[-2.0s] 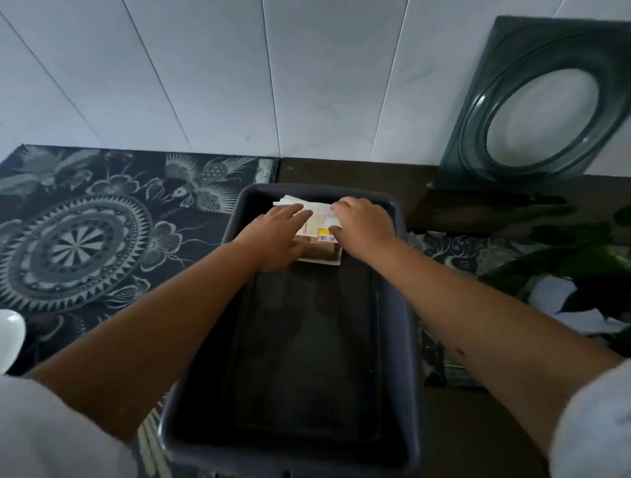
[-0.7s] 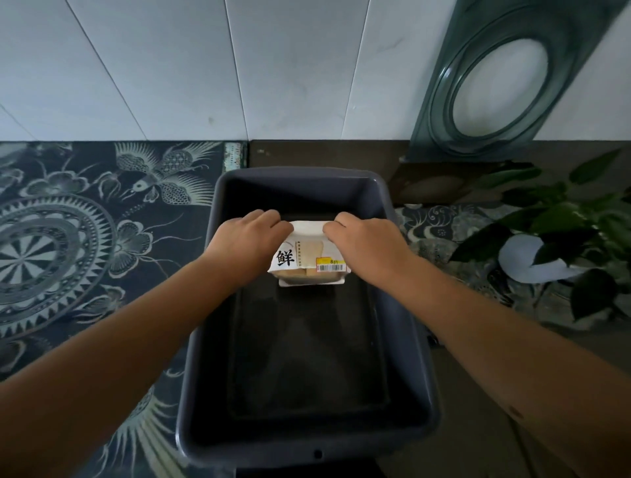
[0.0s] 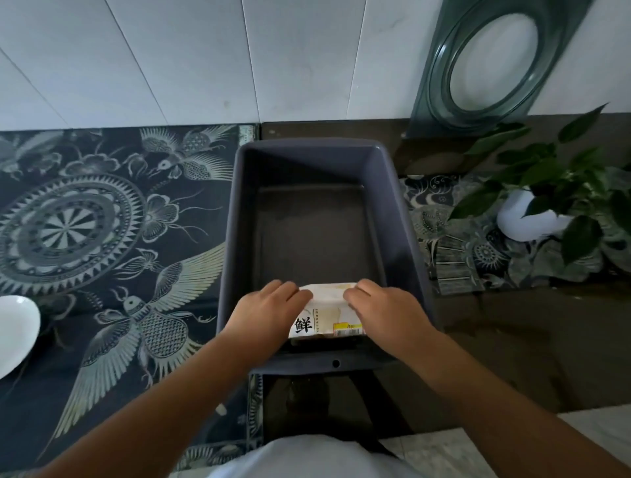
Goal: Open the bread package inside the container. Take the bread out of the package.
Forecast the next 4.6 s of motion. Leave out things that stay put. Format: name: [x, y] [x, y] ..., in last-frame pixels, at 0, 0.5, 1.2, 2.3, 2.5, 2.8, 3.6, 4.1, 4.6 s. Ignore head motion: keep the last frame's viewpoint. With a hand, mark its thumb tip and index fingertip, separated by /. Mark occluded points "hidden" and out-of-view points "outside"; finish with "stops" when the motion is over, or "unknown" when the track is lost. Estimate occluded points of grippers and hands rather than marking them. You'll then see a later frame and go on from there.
white paper bread bag: [325, 312] [327, 318] [328, 324] [335, 330] [331, 332] [339, 334] [341, 313] [332, 290] [343, 299]
left hand: [285, 324]/[305, 297] [279, 334]/[300, 304] [293, 331]/[306, 314] [320, 315]/[319, 310] [316, 309]/[314, 316] [324, 322]/[331, 305] [335, 354]/[348, 344] [328, 348]/[338, 332] [348, 350]/[337, 313]
right hand: [361, 315]/[353, 304] [358, 319]/[355, 306] [342, 309]/[342, 305] [334, 320]/[344, 296] [338, 314]/[345, 312] [337, 304]/[341, 315] [334, 286]/[345, 296] [336, 237]/[336, 233] [357, 277]/[363, 279]

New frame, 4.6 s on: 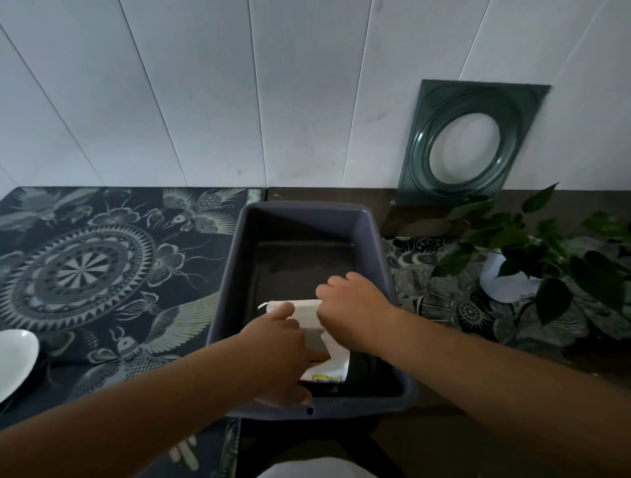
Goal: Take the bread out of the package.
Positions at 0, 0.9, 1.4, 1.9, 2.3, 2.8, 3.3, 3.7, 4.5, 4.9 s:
white paper bread bag: [315, 341] [299, 342] [299, 331] [305, 328] [309, 333] [314, 326] [314, 328] [316, 328] [308, 359] [308, 359]
stack of brown bread slices: [319, 357] [298, 361] [298, 355] [303, 345] [312, 339] [303, 337] [295, 336] [289, 334] [319, 286] [326, 253]
left hand: [315, 389]/[310, 354] [275, 377]/[269, 377] [271, 298]/[287, 333] [279, 345]/[271, 340] [286, 357]/[291, 338] [253, 367]/[267, 360] [267, 356]/[271, 342] [281, 348]/[284, 302] [306, 314]/[278, 249] [317, 264]/[310, 229]
right hand: [330, 321]/[336, 323] [322, 360]/[324, 361] [315, 353]/[320, 353] [322, 328]/[325, 330] [296, 333]/[301, 329] [268, 321]/[280, 310] [276, 337]/[279, 323] [285, 333]/[288, 322] [305, 293]/[294, 260] [310, 253]/[283, 210]

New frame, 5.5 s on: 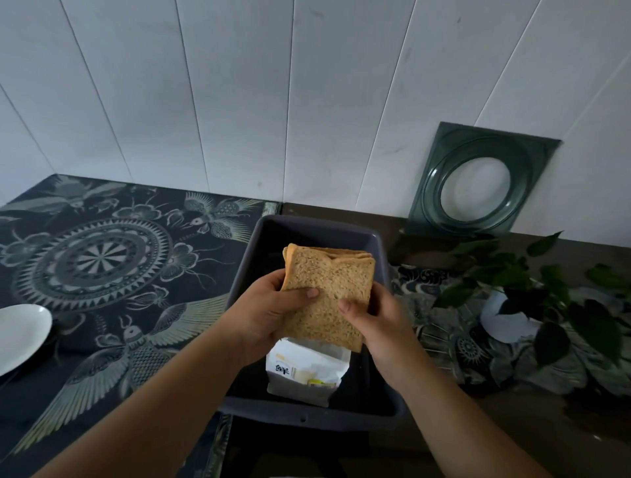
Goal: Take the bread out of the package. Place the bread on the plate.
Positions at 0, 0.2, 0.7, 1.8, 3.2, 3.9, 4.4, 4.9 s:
stack of brown bread slices: [326, 297] [327, 302] [334, 328] outside hidden outside outside outside
left hand: [318, 293]/[322, 279] [312, 292]/[314, 284] [313, 320]/[313, 302] unknown
right hand: [334, 301]/[341, 282] [338, 308]/[341, 292] [359, 315]/[352, 306] outside outside outside outside outside

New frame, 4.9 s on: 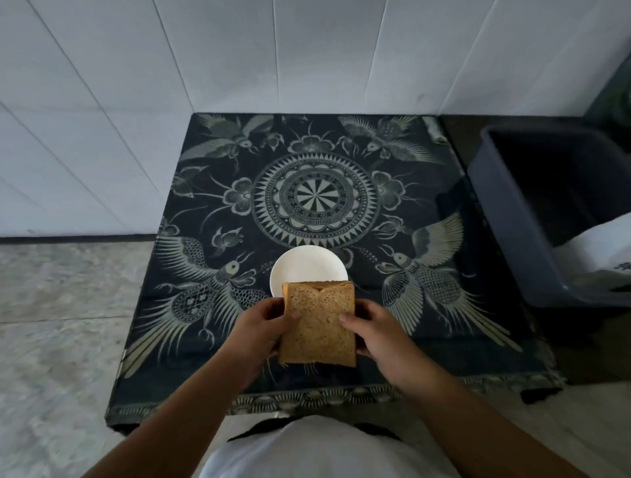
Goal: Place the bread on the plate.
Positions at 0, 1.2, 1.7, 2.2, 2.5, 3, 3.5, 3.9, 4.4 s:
stack of brown bread slices: [318, 323] [310, 261] [310, 261] [309, 260] [309, 260] [310, 267] [309, 267] [310, 264] [310, 274]
left hand: [297, 313]/[299, 303] [302, 258]/[298, 252] [301, 263]/[293, 255] [303, 263]/[293, 254] [301, 267]/[284, 253] [303, 281]/[288, 268] [301, 281]/[287, 266] [304, 281]/[287, 262] [305, 299]/[287, 278]
right hand: [337, 312]/[339, 301] [317, 257]/[325, 252] [316, 264]/[326, 256] [316, 260]/[324, 252] [320, 264]/[326, 252] [318, 276]/[324, 268] [320, 275]/[326, 266] [318, 271]/[333, 257] [321, 292]/[331, 276]

